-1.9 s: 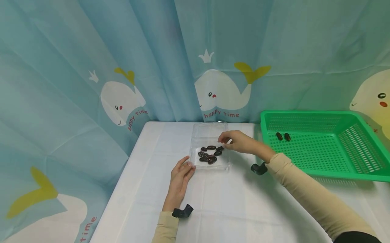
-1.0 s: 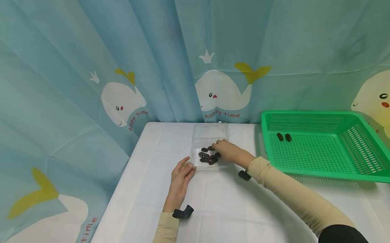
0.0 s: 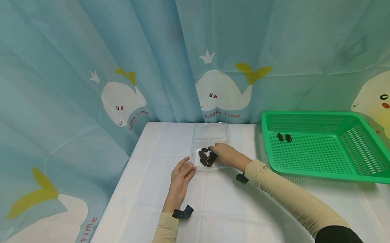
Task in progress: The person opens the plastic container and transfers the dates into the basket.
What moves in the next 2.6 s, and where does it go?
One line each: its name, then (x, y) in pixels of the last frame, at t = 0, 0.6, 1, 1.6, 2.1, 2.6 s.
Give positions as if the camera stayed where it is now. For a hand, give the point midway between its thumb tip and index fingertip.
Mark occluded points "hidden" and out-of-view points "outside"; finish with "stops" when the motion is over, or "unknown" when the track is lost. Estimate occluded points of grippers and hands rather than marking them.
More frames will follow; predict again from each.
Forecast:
dark brown date: hidden (213, 149) (209, 146) (219, 136) (248, 125) (266, 125)
right hand: (214, 156) (213, 153) (209, 145) (221, 134) (249, 123) (266, 122)

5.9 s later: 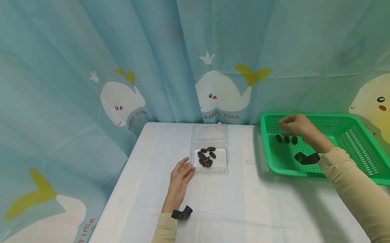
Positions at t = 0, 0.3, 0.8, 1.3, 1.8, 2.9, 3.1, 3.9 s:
dark brown date: (213, 155) (213, 155) (213, 155) (213, 155) (212, 154) (211, 152) (213, 149) (235, 138)
right hand: (281, 124) (269, 125) (243, 135) (220, 145) (212, 151) (210, 155) (210, 152) (235, 136)

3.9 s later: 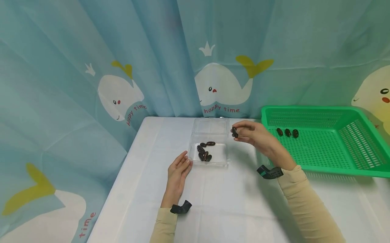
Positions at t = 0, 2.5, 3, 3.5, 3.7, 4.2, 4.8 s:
dark brown date: (235, 132) hidden hidden (305, 136) stops

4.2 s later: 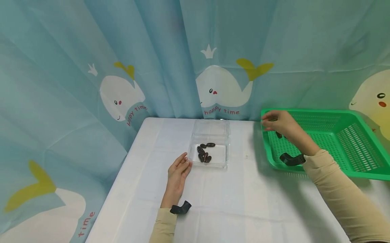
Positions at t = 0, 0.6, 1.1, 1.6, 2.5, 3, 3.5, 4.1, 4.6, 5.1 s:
right hand: (261, 121) (232, 130) (216, 140) (209, 142) (208, 147) (208, 146) (209, 147) (205, 150) stops

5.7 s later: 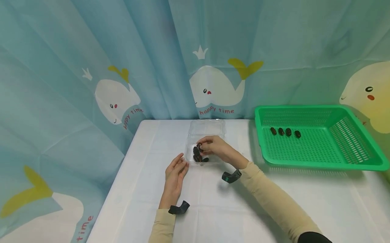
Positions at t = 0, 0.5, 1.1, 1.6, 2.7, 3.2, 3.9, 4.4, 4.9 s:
dark brown date: (200, 146) (223, 130) (254, 121) (281, 122) hidden hidden (306, 132) stops
right hand: (200, 145) (224, 129) (254, 119) (281, 119) unknown

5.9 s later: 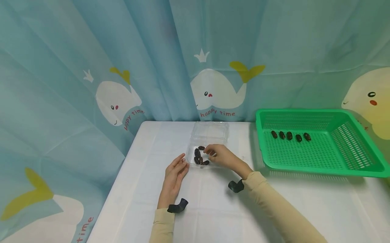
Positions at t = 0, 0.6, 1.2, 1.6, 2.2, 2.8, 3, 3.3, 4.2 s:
dark brown date: (206, 163) (206, 161) (206, 159) (205, 159) (205, 159) (205, 155) (206, 152) (209, 149) (265, 130)
right hand: (206, 156) (202, 160) (201, 163) (201, 163) (202, 164) (202, 160) (203, 157) (209, 150) (264, 127)

